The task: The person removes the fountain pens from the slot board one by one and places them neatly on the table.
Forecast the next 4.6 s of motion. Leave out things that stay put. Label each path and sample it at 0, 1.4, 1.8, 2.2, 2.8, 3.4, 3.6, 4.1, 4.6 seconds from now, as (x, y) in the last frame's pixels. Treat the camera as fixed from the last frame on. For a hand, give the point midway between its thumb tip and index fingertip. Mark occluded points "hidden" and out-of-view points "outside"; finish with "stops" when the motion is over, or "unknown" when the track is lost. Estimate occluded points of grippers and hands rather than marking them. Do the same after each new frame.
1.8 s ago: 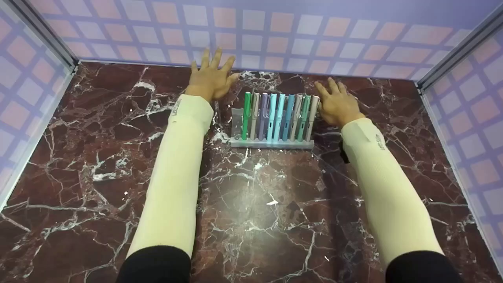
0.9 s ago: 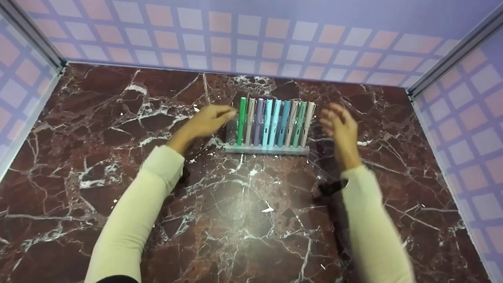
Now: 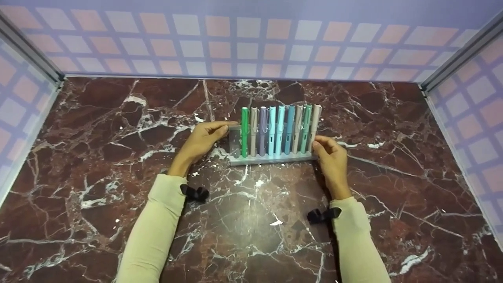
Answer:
pale pink fountain pen: (314, 128) (314, 128) (314, 129) (314, 129) (315, 129) (323, 127) stops

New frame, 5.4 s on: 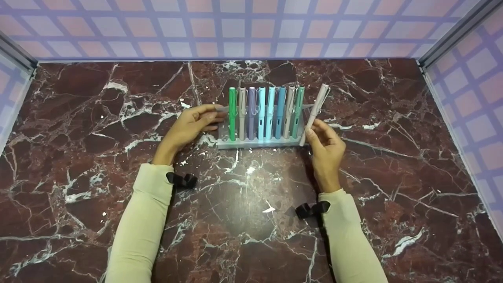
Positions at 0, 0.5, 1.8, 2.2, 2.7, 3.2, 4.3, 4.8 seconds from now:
pale pink fountain pen: (314, 115) (304, 122) (271, 158) (263, 167) (250, 176) (228, 178) (224, 179) (221, 179)
right hand: (306, 122) (295, 129) (267, 160) (259, 168) (249, 177) (229, 179) (223, 178) (219, 180)

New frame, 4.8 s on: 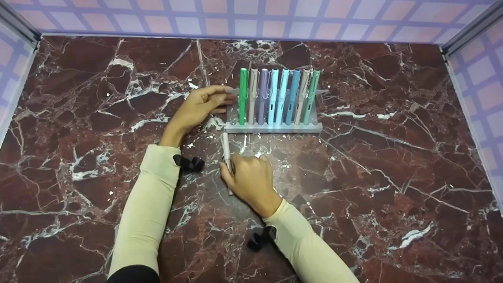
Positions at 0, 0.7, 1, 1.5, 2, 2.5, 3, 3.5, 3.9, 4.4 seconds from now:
right hand: (227, 164) (223, 168) (230, 165) (246, 154) (290, 126) (317, 108) (310, 107) (308, 109) (307, 109) (305, 110)

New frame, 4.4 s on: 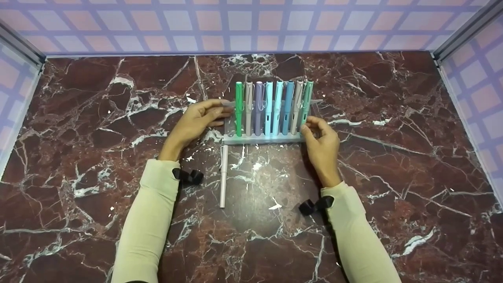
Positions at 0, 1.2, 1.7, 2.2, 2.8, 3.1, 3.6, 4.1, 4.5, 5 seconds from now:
teal green fountain pen: (307, 107) (308, 108) (315, 109) (315, 109) (316, 110) (318, 110) (320, 111) (326, 112) stops
right hand: (301, 120) (301, 120) (303, 120) (304, 120) (304, 120) (305, 120) (307, 119) (313, 117) stops

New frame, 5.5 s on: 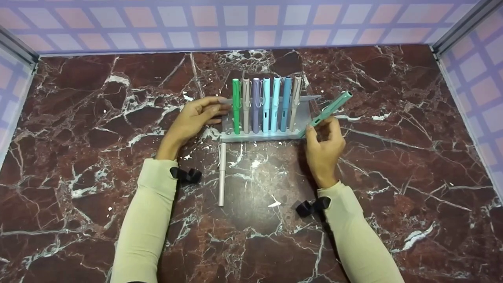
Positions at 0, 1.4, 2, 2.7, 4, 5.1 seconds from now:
teal green fountain pen: (323, 115) (316, 119) (315, 119) (307, 123) (294, 133) (280, 142)
right hand: (309, 122) (307, 122) (305, 122) (298, 126) (291, 136) (278, 146)

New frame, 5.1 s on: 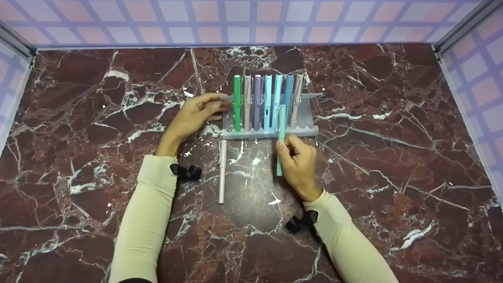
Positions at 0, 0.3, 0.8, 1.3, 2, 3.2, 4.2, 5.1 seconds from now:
teal green fountain pen: (281, 140) (277, 142) (265, 148) (258, 153) (255, 157) (242, 167) (237, 171) (234, 172)
right hand: (279, 144) (274, 145) (263, 151) (258, 157) (253, 161) (243, 171) (237, 174) (236, 174)

